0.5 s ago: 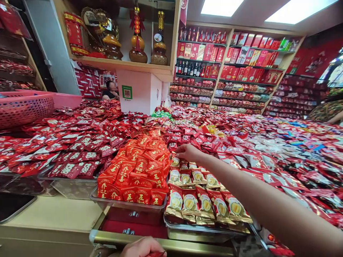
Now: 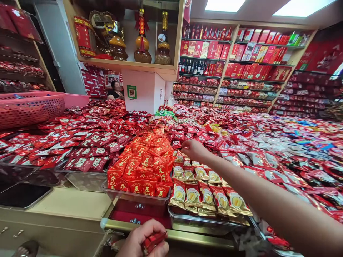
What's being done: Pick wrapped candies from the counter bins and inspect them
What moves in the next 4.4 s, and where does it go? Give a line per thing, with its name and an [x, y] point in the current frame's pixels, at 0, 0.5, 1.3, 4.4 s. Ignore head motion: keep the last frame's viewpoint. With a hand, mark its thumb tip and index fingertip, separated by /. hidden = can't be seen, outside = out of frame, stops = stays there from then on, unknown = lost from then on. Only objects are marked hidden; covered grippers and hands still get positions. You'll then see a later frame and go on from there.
red and gold durian candy: hidden [182, 242] [201, 207] hidden
right hand: [182, 151]/[182, 149] [191, 231]/[192, 239] [208, 201]/[204, 197] outside/[213, 254]

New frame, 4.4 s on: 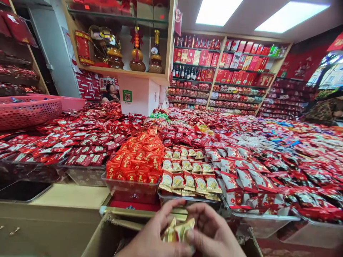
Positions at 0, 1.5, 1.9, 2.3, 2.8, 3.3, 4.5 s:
red and gold durian candy: [185, 230] [191, 151] [185, 154] hidden hidden hidden hidden
red and gold durian candy: [170, 233] [157, 224] [156, 225] [155, 219] [168, 220] [175, 201] [193, 156]
left hand: [193, 254]/[186, 203] [167, 211]/[166, 216] [167, 213]/[165, 216] [154, 203]/[161, 202] [160, 203]/[165, 197] [163, 209]/[166, 205] [169, 217]/[171, 218]
right hand: [189, 238]/[187, 217] [188, 146]/[191, 148] [184, 152]/[187, 154] [177, 166]/[178, 169] [170, 223]/[178, 229] [186, 197]/[183, 199] [189, 152]/[190, 151]

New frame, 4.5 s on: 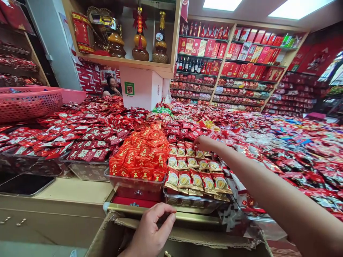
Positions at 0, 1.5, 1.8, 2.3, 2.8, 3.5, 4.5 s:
red and gold durian candy: hidden hidden [181, 215] [179, 206] [184, 209] [212, 151] hidden
left hand: [175, 215]/[177, 216] [172, 222]/[178, 212] [188, 223]/[188, 202] [177, 213]/[180, 198] [180, 213]/[178, 200] [166, 202]/[164, 194] [173, 224]/[182, 222]
right hand: [194, 148]/[195, 147] outside [188, 199]/[188, 205] [191, 198]/[190, 199] [191, 204]/[194, 193] [213, 154]/[211, 153] [207, 154]/[210, 154]

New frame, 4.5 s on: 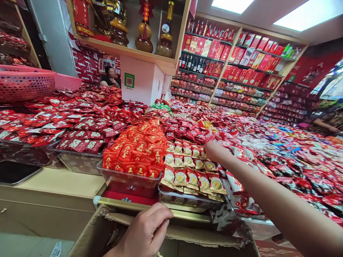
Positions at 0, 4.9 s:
left hand: [165, 221]/[175, 220] [166, 230]/[174, 232]

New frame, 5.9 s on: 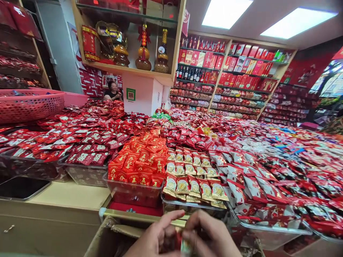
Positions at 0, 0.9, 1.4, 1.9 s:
red and gold durian candy: [185, 244] [179, 221] [172, 213] [175, 219]
left hand: [184, 253]/[187, 217] [172, 207]/[178, 207] [176, 215]/[172, 198] [179, 226]/[174, 198]

